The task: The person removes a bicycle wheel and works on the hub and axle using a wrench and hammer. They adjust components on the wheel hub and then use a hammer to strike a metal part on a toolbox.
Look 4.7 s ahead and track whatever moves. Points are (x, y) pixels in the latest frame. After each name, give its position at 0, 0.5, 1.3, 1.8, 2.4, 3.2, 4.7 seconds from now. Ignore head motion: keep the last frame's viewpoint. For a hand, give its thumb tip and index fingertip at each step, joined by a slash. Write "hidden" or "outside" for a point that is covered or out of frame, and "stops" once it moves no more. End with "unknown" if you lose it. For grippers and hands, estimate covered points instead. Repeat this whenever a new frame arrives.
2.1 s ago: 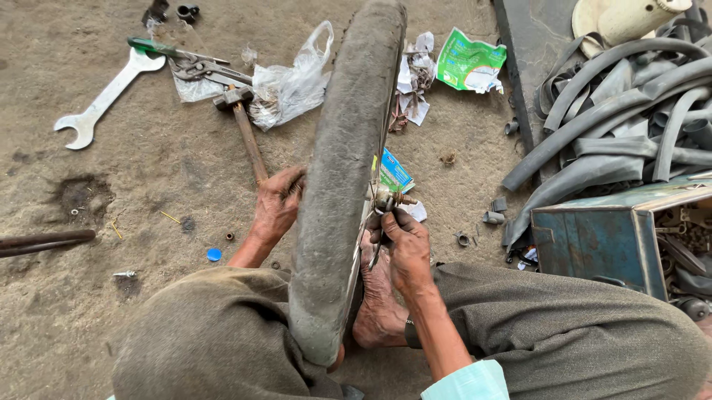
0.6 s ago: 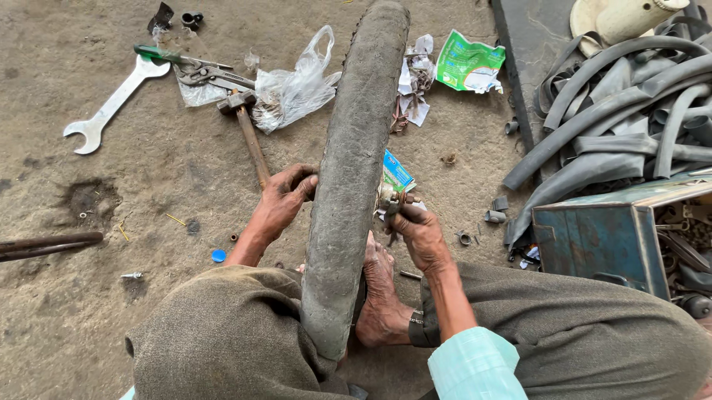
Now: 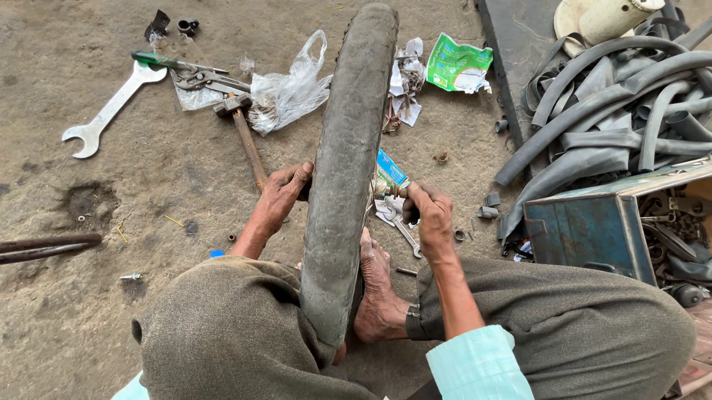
bicycle wheel: (348, 183) (345, 182) (371, 182) (366, 182) (361, 179) (362, 176) (370, 180)
left hand: (308, 169)/(317, 183) (317, 180)/(322, 169) (315, 176)/(318, 163) (323, 177)/(327, 173) (322, 173)/(326, 171) (321, 170)/(324, 171) (327, 177)/(331, 171)
right hand: (413, 188)/(405, 203) (385, 202)/(385, 191) (443, 188)/(438, 189) (419, 195)/(425, 173) (459, 142)/(453, 148) (397, 208)/(393, 205) (418, 163)/(411, 163)

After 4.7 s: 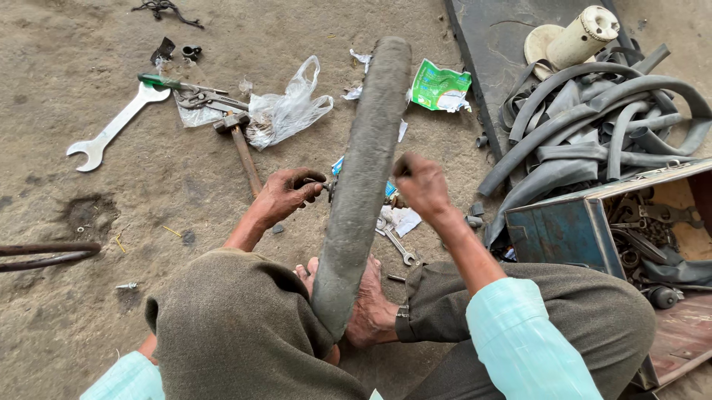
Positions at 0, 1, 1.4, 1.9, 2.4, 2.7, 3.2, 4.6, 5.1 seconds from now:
bicycle wheel: (362, 189) (343, 185) (344, 183) (344, 184) (339, 185) (336, 186) (341, 184) (399, 121) (346, 124)
left hand: (321, 186)/(324, 181) (315, 189)/(320, 177) (314, 187)/(323, 176) (316, 186)/(323, 180) (319, 188)/(319, 182) (319, 190)/(313, 189) (310, 99)/(301, 57) (389, 35)/(412, 1) (366, 101)/(361, 68)
right hand: (407, 172)/(400, 172) (408, 187)/(402, 208) (405, 191)/(402, 186) (401, 196)/(401, 191) (385, 195)/(387, 191) (383, 196)/(381, 195) (416, 196)/(414, 195) (565, 148)/(564, 141) (468, 279)/(463, 274)

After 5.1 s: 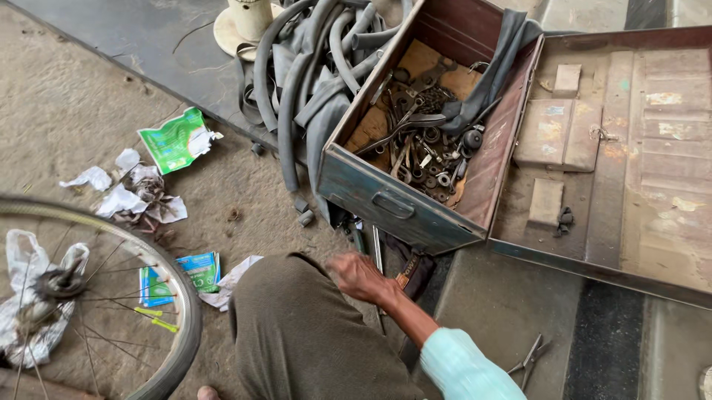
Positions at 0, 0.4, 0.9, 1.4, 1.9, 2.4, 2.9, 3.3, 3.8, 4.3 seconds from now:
bicycle wheel: (61, 294) (100, 317) (140, 340) (182, 322) (186, 306) (202, 322) (174, 259) (154, 222) stops
wooden-handled hammer: (65, 380) (65, 380) (65, 380) (65, 380) (65, 380) (65, 380) (65, 380) (65, 380) (65, 380) (43, 396)
long dark C-jaw spanner: (403, 124) (403, 124) hidden hidden hidden (269, 290) (283, 271) (204, 301) outside outside
right hand: (336, 270)/(331, 270) (413, 160)/(405, 156) (372, 144)/(372, 139) (360, 173)/(361, 169) (355, 179)/(359, 176) (300, 289)/(306, 301) (311, 279)/(312, 292) (226, 293)/(245, 309) outside outside/(101, 396)

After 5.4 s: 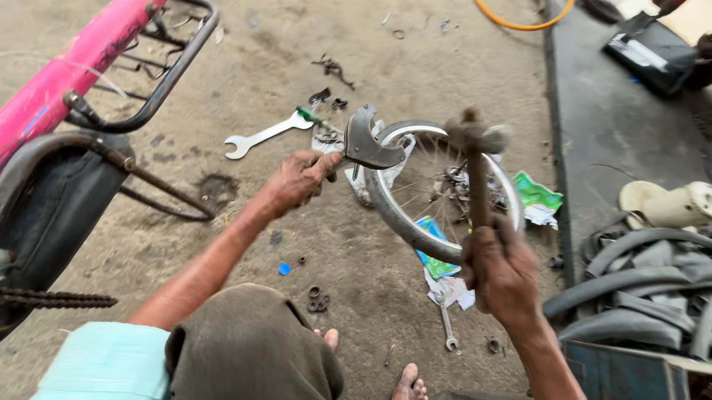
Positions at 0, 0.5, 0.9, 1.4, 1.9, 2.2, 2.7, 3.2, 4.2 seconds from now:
wooden-handled hammer: (478, 189) (669, 256) outside outside outside outside outside outside outside
long dark C-jaw spanner: (320, 167) (362, 213) (403, 255) (504, 234) outside outside outside outside outside
left hand: (339, 154)/(329, 182) (421, 211)/(370, 219) (453, 252)/(413, 264) (535, 255)/(497, 249) outside outside outside outside outside
right hand: (483, 229)/(473, 224) (676, 345)/(627, 305) unknown

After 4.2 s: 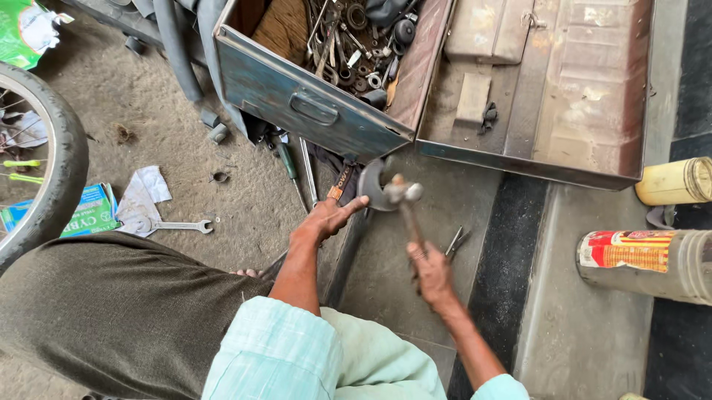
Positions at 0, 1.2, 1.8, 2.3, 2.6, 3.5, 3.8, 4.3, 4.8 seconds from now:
wooden-handled hammer: (411, 220) (486, 191) (542, 211) (440, 218) (414, 221) (435, 185) (581, 167) (455, 182) (402, 229)
long dark C-jaw spanner: (332, 222) (332, 227) (344, 222) (312, 228) (303, 215) (296, 208) (303, 205) (299, 208) (304, 185)
left hand: (366, 196)/(337, 208) (369, 201)/(338, 200) (382, 203)/(346, 195) (359, 217)/(325, 230) (348, 212)/(324, 205) (345, 206)/(317, 196) (349, 204)/(321, 200) (347, 209)/(321, 200) (355, 204)/(330, 184)
right hand: (412, 239)/(413, 254) (484, 230)/(475, 235) (524, 247)/(500, 245) (447, 247)/(433, 253) (423, 246)/(413, 255) (437, 215)/(435, 231) (534, 217)/(508, 212) (462, 219)/(449, 230) (412, 251)/(415, 264)

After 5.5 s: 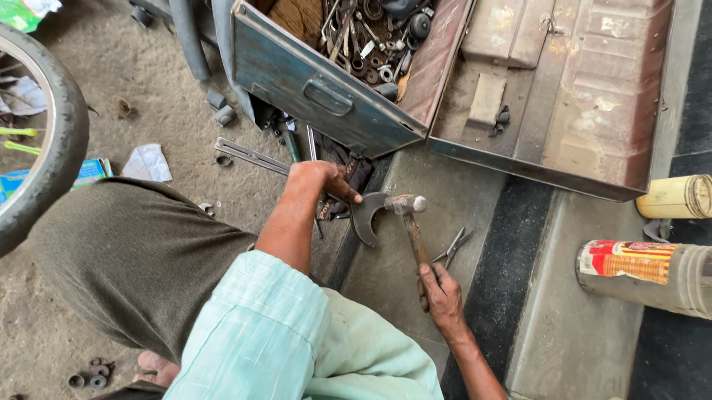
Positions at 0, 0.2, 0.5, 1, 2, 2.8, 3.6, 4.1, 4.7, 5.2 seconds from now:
wooden-handled hammer: (417, 242) (433, 257) (469, 231) (533, 191) (559, 200) (445, 238) (416, 220) (438, 209) (453, 183) (444, 229)
long dark C-jaw spanner: (314, 181) (321, 184) (314, 186) (311, 185) (316, 192) (316, 193) (317, 191) (318, 200) (314, 200) (312, 193)
left hand: (360, 203)/(337, 183) (361, 198)/(342, 175) (358, 204)/(334, 189) (360, 202)/(340, 189) (358, 207)/(334, 188) (359, 204)/(336, 182) (364, 209)/(344, 188) (363, 205)/(342, 191) (363, 205)/(335, 193) (368, 183)/(333, 197)
right hand: (424, 266)/(422, 281) (436, 282)/(422, 283) (489, 248)/(481, 198) (565, 209)/(593, 158) (506, 191)/(541, 170) (437, 199)/(440, 181) (424, 219)/(425, 207) (434, 210)/(442, 195) (450, 194)/(452, 175) (441, 238)/(457, 225)

